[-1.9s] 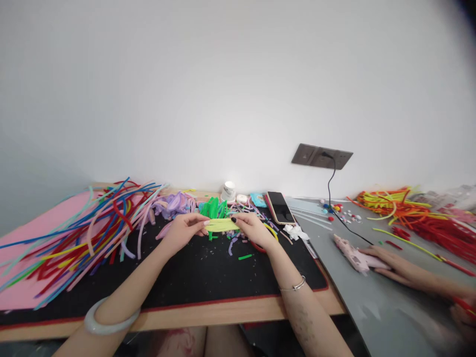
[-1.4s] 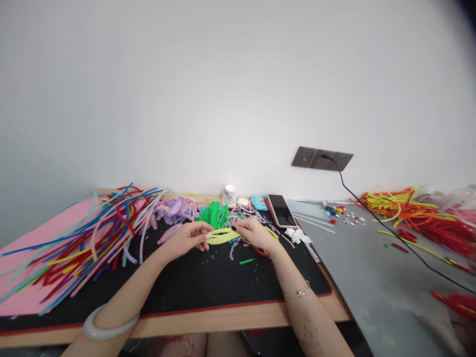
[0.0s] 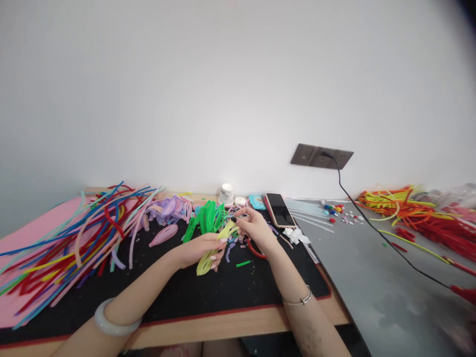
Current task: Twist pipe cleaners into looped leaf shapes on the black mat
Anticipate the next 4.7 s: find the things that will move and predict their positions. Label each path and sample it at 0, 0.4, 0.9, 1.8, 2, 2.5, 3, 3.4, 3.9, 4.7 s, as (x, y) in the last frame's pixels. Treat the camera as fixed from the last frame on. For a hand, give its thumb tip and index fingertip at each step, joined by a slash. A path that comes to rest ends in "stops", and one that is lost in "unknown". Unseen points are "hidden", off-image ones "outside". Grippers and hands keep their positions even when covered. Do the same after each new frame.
yellow looped pipe cleaner bundle: (216, 248) (218, 253) (213, 257) (202, 265) (210, 254) (223, 233) (225, 232) (208, 259) (225, 233) (228, 224)
left hand: (229, 242)/(220, 251) (231, 245)/(222, 258) (226, 247)/(220, 259) (224, 250)/(212, 260) (224, 235)/(217, 251) (218, 238)/(216, 239) (226, 232)/(223, 246) (224, 235)/(218, 248) (221, 234)/(223, 241) (223, 234)/(222, 238)
right hand: (234, 222)/(236, 220) (222, 236)/(231, 240) (223, 235)/(232, 239) (220, 239)/(231, 249) (222, 229)/(232, 239) (224, 228)/(233, 237) (224, 227)/(231, 236) (224, 228)/(230, 238) (226, 226)/(234, 235) (226, 224)/(235, 233)

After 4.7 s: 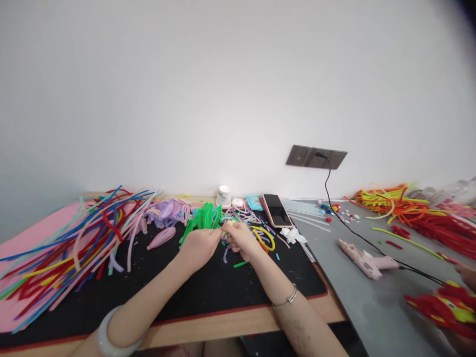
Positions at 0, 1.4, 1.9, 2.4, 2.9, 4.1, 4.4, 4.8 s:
yellow looped pipe cleaner bundle: (225, 226) (217, 231) (216, 232) (214, 225) (214, 223) (219, 247) (219, 250) (219, 253)
left hand: (220, 235)/(219, 240) (215, 223)/(212, 225) (213, 223)/(210, 226) (209, 221)/(207, 224) (206, 220)/(204, 220) (226, 239)/(227, 243) (227, 240)/(229, 243) (229, 249)/(228, 252)
right hand: (222, 226)/(232, 234) (225, 225)/(229, 234) (223, 225)/(228, 233) (228, 220)/(232, 228) (230, 218)/(233, 224) (223, 225)/(226, 227) (222, 226)/(226, 228) (219, 229)/(221, 231)

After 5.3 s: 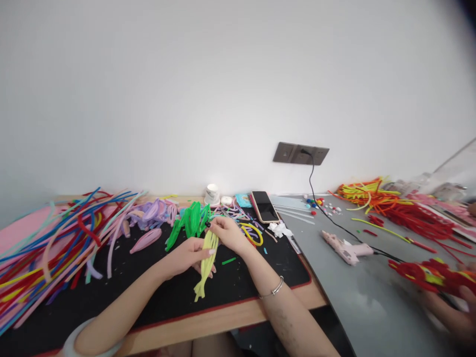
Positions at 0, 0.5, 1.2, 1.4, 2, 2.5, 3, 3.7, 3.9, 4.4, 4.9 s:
yellow looped pipe cleaner bundle: (208, 258) (210, 256) (213, 243) (211, 238) (214, 227) (214, 236) (215, 236) (198, 222) (188, 221) (190, 226) (200, 230)
red and yellow handled scissors: (250, 233) (250, 233) (250, 233) (250, 233) (250, 233) (250, 233) (250, 233) (242, 237) (240, 237) (243, 233) (234, 225)
left hand: (216, 252)/(212, 259) (216, 241)/(213, 253) (217, 240)/(223, 247) (215, 239)/(219, 245) (217, 241)/(215, 253) (214, 244)/(212, 257) (217, 250)/(214, 265) (203, 232)/(208, 238) (203, 230)/(204, 233) (197, 224)/(200, 222) (208, 232)/(214, 228)
right hand: (208, 227)/(212, 234) (210, 225)/(211, 229) (218, 212)/(215, 220) (214, 217)/(215, 227) (207, 229)/(210, 236) (216, 217)/(218, 223) (202, 237)/(211, 242) (244, 231)/(244, 224) (245, 240)/(244, 229) (244, 231)/(248, 231) (224, 234)/(234, 225)

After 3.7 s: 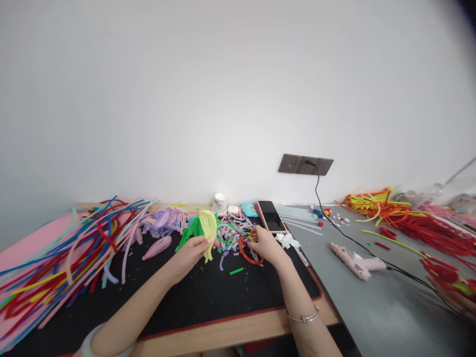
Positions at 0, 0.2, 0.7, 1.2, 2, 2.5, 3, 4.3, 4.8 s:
yellow looped pipe cleaner bundle: (208, 230) (199, 229) (200, 234) (210, 238) (207, 270) (203, 268) (200, 254) (204, 264) (205, 241)
red and yellow handled scissors: (249, 246) (247, 247) (250, 242) (242, 234) (237, 238) (241, 235) (245, 240) (247, 255) (246, 250)
left hand: (213, 240)/(217, 246) (213, 238)/(213, 241) (206, 232)/(209, 231) (217, 240)/(222, 236) (226, 254)/(227, 263) (221, 245)/(220, 254) (212, 231)/(217, 231) (221, 239)/(222, 247) (227, 234)/(225, 238)
right hand: (251, 240)/(251, 234) (252, 250)/(250, 238) (251, 240)/(255, 240) (232, 242)/(241, 234) (230, 252)/(235, 240) (236, 239)/(238, 240) (240, 251)/(247, 250) (240, 261)/(255, 263) (241, 249)/(254, 267)

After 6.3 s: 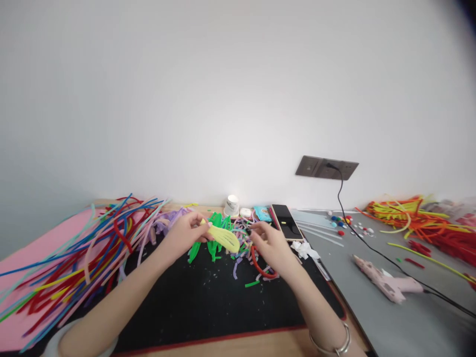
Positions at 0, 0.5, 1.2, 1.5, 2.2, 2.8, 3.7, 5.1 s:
yellow looped pipe cleaner bundle: (222, 237) (246, 242) (270, 248) (266, 252) (261, 255) (251, 257) (194, 263) (181, 249)
left hand: (216, 224)/(208, 226) (234, 244)/(229, 256) (248, 253)/(243, 274) (242, 253)/(234, 273) (242, 257)/(237, 278) (239, 259)/(234, 280) (210, 258)/(200, 284) (149, 219)/(139, 224)
right hand: (251, 234)/(250, 233) (246, 236)/(241, 240) (246, 236)/(244, 249) (246, 241)/(247, 254) (252, 234)/(251, 244) (243, 238)/(248, 253) (215, 230)/(222, 234) (227, 229)/(232, 240)

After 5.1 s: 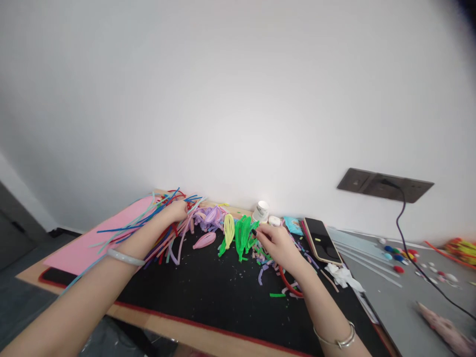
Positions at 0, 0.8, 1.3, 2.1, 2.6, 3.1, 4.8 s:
single mint green pipe cleaner: hidden (250, 211) (295, 271) (292, 269) (279, 277) (271, 284) (271, 283)
pair of mint green pipe cleaners: hidden hidden (147, 204) (147, 157) (242, 243) (262, 277) (263, 277)
left hand: (191, 211)/(185, 214) (243, 220)/(241, 222) (154, 199)/(148, 204) (148, 166)/(145, 162) (257, 230)/(252, 233) (282, 263)/(278, 271) unknown
right hand: (258, 233)/(263, 245) (257, 223)/(252, 218) (299, 233)/(299, 249) (297, 237)/(296, 253) (281, 245)/(277, 248) (282, 247)/(278, 249) (283, 246)/(279, 251)

